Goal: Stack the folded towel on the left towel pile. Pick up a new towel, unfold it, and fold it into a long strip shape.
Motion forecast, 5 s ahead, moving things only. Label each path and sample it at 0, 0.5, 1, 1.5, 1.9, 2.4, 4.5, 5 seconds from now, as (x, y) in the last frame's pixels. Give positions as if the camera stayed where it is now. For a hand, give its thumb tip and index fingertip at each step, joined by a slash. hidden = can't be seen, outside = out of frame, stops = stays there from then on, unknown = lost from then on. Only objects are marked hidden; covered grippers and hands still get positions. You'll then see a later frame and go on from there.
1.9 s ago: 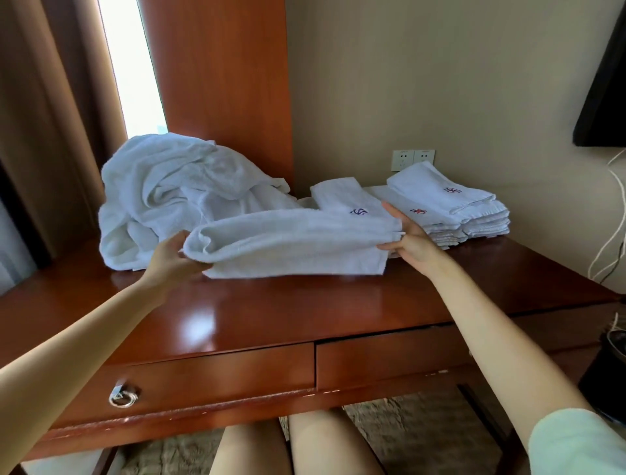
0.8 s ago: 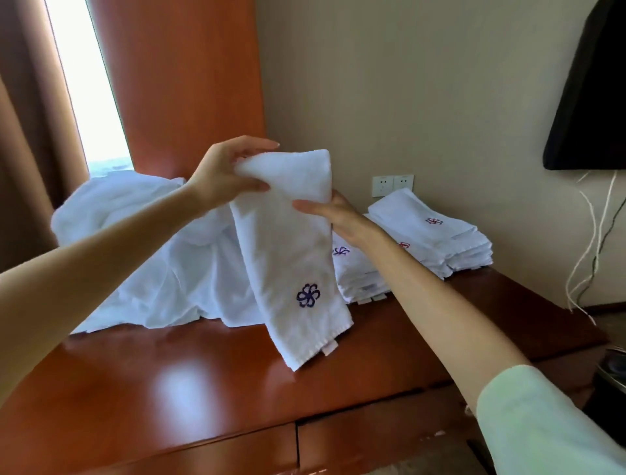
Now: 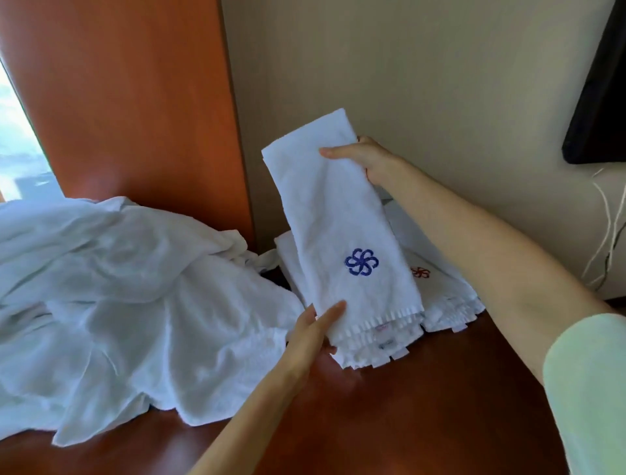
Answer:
white towel with blue flower: (340, 223) (347, 270) (339, 253) stops
white towel with red flower: hidden hidden hidden hidden hidden outside (275, 445) outside
left hand: (343, 303)/(344, 305) (347, 299)/(341, 308) (345, 306)/(330, 274) (212, 286)/(204, 246) (94, 345)/(75, 281) (91, 324)/(80, 274) (138, 450)/(151, 407) outside/(103, 462)
right hand: (318, 157)/(322, 156) (317, 231)/(335, 217) (299, 237)/(307, 221) (255, 264)/(260, 237) (40, 259)/(51, 206) outside/(9, 156) unknown

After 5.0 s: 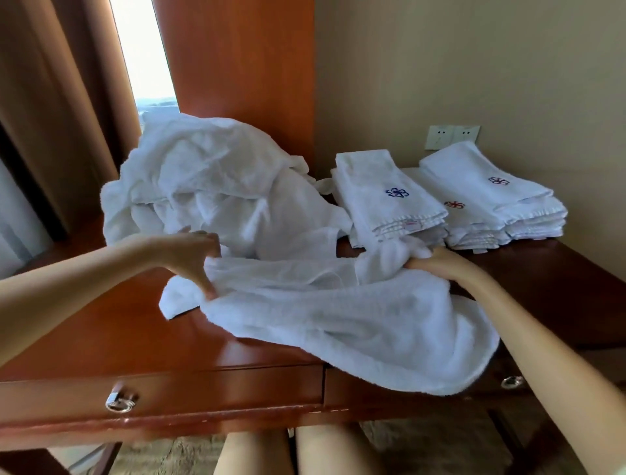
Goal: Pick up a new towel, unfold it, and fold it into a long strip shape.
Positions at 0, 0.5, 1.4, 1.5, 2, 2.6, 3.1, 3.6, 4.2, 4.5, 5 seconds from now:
white towel with red flower: (342, 313) (302, 327) (265, 346) (254, 340) (249, 334) (241, 336) (254, 341) (265, 338) (269, 341) (276, 339) (262, 340)
left hand: (215, 299)/(216, 268) (174, 265)/(175, 257) (193, 309)/(190, 269) (180, 303)/(178, 265) (254, 257)/(259, 244) (309, 282)/(306, 255) (294, 270)/(297, 259) (312, 294)/(331, 298) (311, 289)/(325, 287) (306, 292)/(332, 292) (247, 287)/(259, 269)
right hand: (398, 263)/(407, 266) (392, 246)/(401, 258) (253, 296)/(250, 283) (240, 294)/(236, 282) (273, 258)/(257, 256) (356, 264)/(329, 253) (377, 231)/(370, 222) (405, 299)/(377, 288) (432, 290)/(402, 270) (432, 298)/(393, 279) (351, 289)/(346, 261)

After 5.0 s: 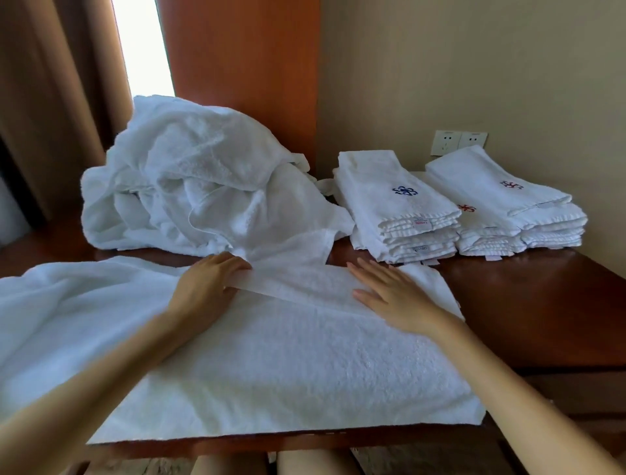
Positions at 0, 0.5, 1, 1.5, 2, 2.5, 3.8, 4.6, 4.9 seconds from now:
white towel with red flower: (249, 348) (251, 349) (241, 345) (230, 352) (219, 351) (225, 348) (216, 365) (232, 359) (205, 367)
left hand: (236, 286)/(251, 266) (136, 290)/(126, 282) (33, 254)/(17, 235) (1, 346)/(44, 311) outside/(38, 241) outside outside (152, 322)/(162, 275) (269, 333)/(262, 271)
right hand: (353, 292)/(348, 262) (188, 294)/(198, 250) (227, 270)/(199, 247) (202, 286)/(172, 265) (197, 290)/(168, 267) (195, 290)/(165, 269) (187, 318)/(137, 307) (296, 297)/(270, 273) (312, 304)/(278, 286)

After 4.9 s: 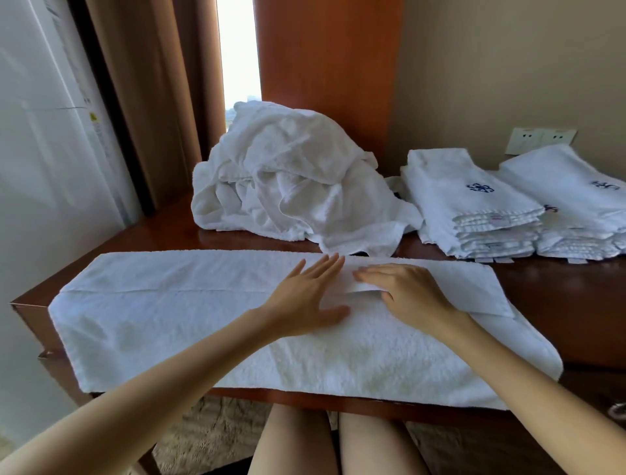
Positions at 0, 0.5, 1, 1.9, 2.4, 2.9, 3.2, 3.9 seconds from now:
white towel with red flower: (293, 328) (298, 323) (308, 325) (307, 323) (323, 324) (320, 328) (324, 307) (325, 289)
left hand: (348, 306)/(342, 253) (348, 303)/(371, 260) (346, 299)/(384, 272) (462, 416)/(494, 362) (427, 398)/(485, 356) (425, 368)/(435, 355) (420, 268)/(422, 266) (421, 261)/(396, 263)
right hand: (386, 286)/(355, 267) (498, 298)/(464, 278) (550, 295)/(500, 299) (520, 309)/(513, 301) (545, 369)/(574, 379) (577, 359)/(553, 338) (540, 278)/(535, 302) (506, 264)/(515, 270)

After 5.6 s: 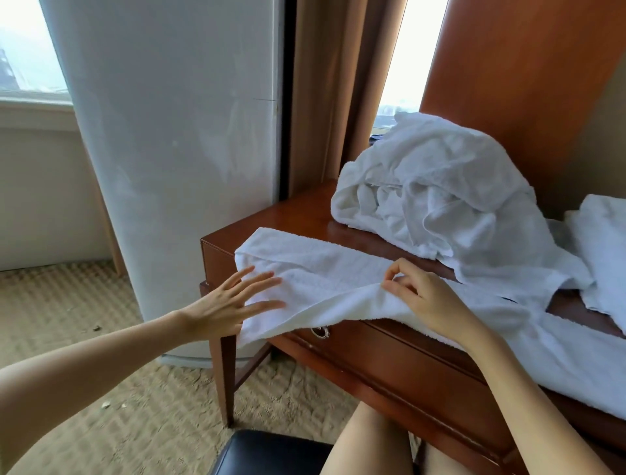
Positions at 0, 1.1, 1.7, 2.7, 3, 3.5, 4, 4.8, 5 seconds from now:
white towel with red flower: (445, 313) (419, 306) (451, 314) (448, 311) (448, 312) (448, 312) (448, 312) (452, 315) (459, 317)
left hand: (250, 317)/(285, 296) (260, 218)/(259, 224) (379, 280)/(383, 258) (529, 371)/(559, 348) (556, 342)/(556, 313) (468, 316)/(474, 287) (298, 247)/(296, 233) (252, 239)/(228, 236) (266, 230)/(256, 229)
right hand: (382, 282)/(389, 290) (391, 259)/(396, 266) (425, 281)/(430, 285) outside (584, 329)/(567, 307) (549, 312)/(554, 286) (355, 267)/(360, 254) stops

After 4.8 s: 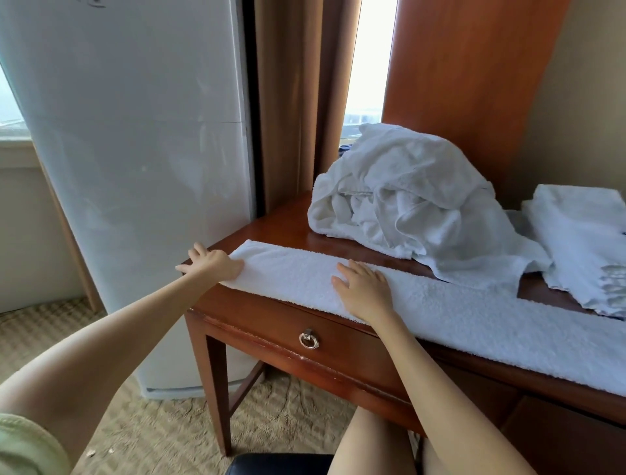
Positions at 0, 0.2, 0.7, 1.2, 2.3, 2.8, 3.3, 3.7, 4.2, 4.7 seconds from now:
white towel with red flower: (430, 309) (436, 310) (482, 319) (517, 319) (541, 333) (547, 336) (545, 334) (545, 334) (539, 336) (569, 287)
left hand: (234, 259)/(209, 258) (246, 248)/(236, 248) (436, 286)/(433, 265) (445, 323)/(464, 275) (441, 326)/(480, 290) (445, 327)/(490, 294) (470, 298)/(467, 274) (464, 300)/(466, 276) (445, 295)/(421, 304) (454, 274)/(456, 247)
right hand: (335, 275)/(338, 261) (336, 273)/(338, 261) (412, 252)/(409, 258) (611, 307)/(606, 287) outside outside (496, 287)/(480, 264) (597, 319)/(605, 306) outside outside

